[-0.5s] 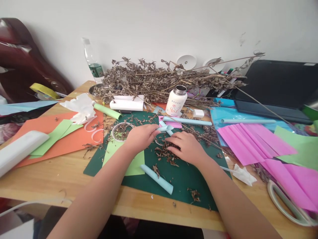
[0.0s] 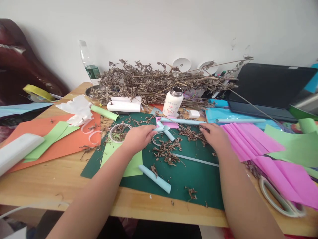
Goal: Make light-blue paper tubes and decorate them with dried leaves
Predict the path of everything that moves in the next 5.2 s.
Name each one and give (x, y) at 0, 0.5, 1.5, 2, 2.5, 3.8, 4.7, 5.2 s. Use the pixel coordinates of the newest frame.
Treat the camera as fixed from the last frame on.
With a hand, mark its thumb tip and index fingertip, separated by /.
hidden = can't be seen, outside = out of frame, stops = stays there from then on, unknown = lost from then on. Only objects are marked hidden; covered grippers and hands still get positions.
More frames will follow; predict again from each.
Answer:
light-blue paper tube: (161, 129) (162, 131) (165, 139) (166, 142) (165, 142) (165, 140) (165, 141) (167, 142)
pinch of dried leaves: (203, 129) (204, 128) (172, 139) (173, 141) (172, 142) (171, 139) (173, 141) (174, 141)
left hand: (156, 132)/(155, 130) (157, 133)/(157, 132) (161, 140)/(161, 138) (163, 142)/(161, 142) (162, 142)/(160, 142) (161, 141)/(161, 140) (160, 140)/(162, 139) (163, 142)/(163, 142)
right hand: (203, 129)/(201, 125) (200, 129)/(200, 128) (176, 143)/(173, 142) (175, 141)/(175, 139) (177, 143)/(172, 144) (178, 144)/(171, 141) (178, 148)/(168, 141) (181, 143)/(173, 141)

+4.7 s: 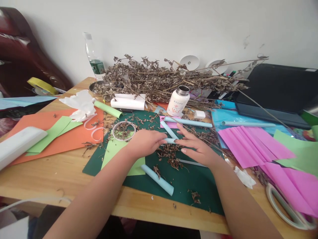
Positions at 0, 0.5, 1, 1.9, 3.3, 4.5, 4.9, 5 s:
light-blue paper tube: (169, 141) (171, 142) (170, 141) (170, 142) (172, 144) (170, 141) (170, 137) (168, 134)
left hand: (165, 140)/(166, 139) (167, 142)/(167, 142) (166, 141)/(166, 141) (166, 142)/(166, 142) (167, 144)/(168, 143) (166, 141)/(167, 141) (166, 139)/(166, 136) (165, 137)/(164, 133)
right hand: (182, 149)/(172, 142) (187, 144)/(178, 142) (188, 146)/(181, 143) (183, 149)/(175, 144) (185, 151)/(178, 147) (186, 148)/(176, 142) (187, 148)/(177, 138) (186, 148)/(176, 134)

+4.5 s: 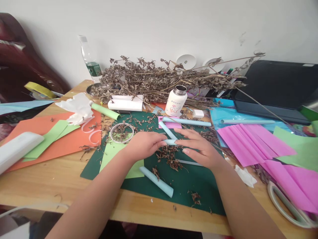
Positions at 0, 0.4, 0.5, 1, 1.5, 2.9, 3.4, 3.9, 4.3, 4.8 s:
light-blue paper tube: (169, 142) (168, 138) (166, 135) (168, 135) (168, 136) (227, 170) (236, 170) (236, 173) (233, 171) (233, 171)
left hand: (164, 143)/(166, 142) (164, 141)/(164, 137) (163, 138)/(162, 134) (164, 138)/(163, 134) (165, 139)/(163, 135) (245, 181)/(228, 179) (241, 182)/(231, 178) (244, 189)/(233, 180) (238, 181)/(229, 177) (240, 184)/(235, 171)
right hand: (185, 149)/(175, 143) (185, 148)/(175, 139) (184, 149)/(174, 135) (184, 146)/(174, 134) (183, 146)/(172, 136) unknown

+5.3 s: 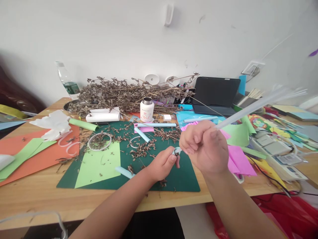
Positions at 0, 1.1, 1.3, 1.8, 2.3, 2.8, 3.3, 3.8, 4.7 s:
long translucent glue stick: (221, 125) (210, 119) (214, 111) (231, 119) (219, 122) (207, 122) (217, 123) (207, 122) (224, 128)
right hand: (212, 128)/(202, 145) (209, 120)/(198, 142) (217, 110)/(203, 136) (236, 116)/(216, 143) (225, 120)/(210, 144) (205, 125)/(196, 145) (223, 125)/(208, 149) (201, 128)/(195, 147) (228, 130)/(211, 153)

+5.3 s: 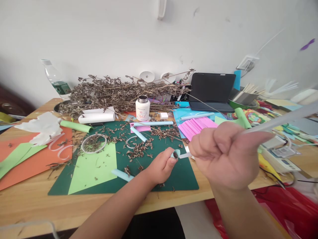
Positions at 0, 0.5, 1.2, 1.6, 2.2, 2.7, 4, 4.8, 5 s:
long translucent glue stick: (251, 131) (224, 134) (213, 125) (222, 131) (208, 130) (225, 134) (220, 133) (219, 135) (215, 136)
right hand: (260, 130)/(229, 155) (214, 135)/(203, 156) (213, 125)/(203, 149) (221, 132)/(206, 153) (210, 129)/(203, 150) (211, 135)/(204, 156) (222, 133)/(210, 156) (211, 136)/(209, 157) (220, 137)/(210, 158)

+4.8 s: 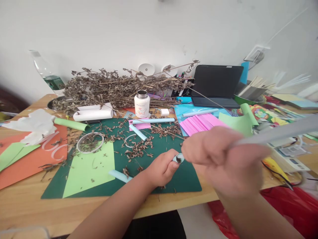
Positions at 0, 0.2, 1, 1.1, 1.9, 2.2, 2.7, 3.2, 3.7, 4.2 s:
long translucent glue stick: (241, 142) (235, 143) (228, 141) (237, 139) (222, 142) (249, 154) (216, 149) (239, 155) (224, 151) (251, 146)
right hand: (233, 144)/(223, 168) (247, 147)/(225, 170) (242, 142)/(219, 165) (247, 141)/(221, 165) (230, 150)/(218, 172) (232, 157)/(218, 175) (233, 157)/(212, 171) (230, 152)/(216, 171) unknown

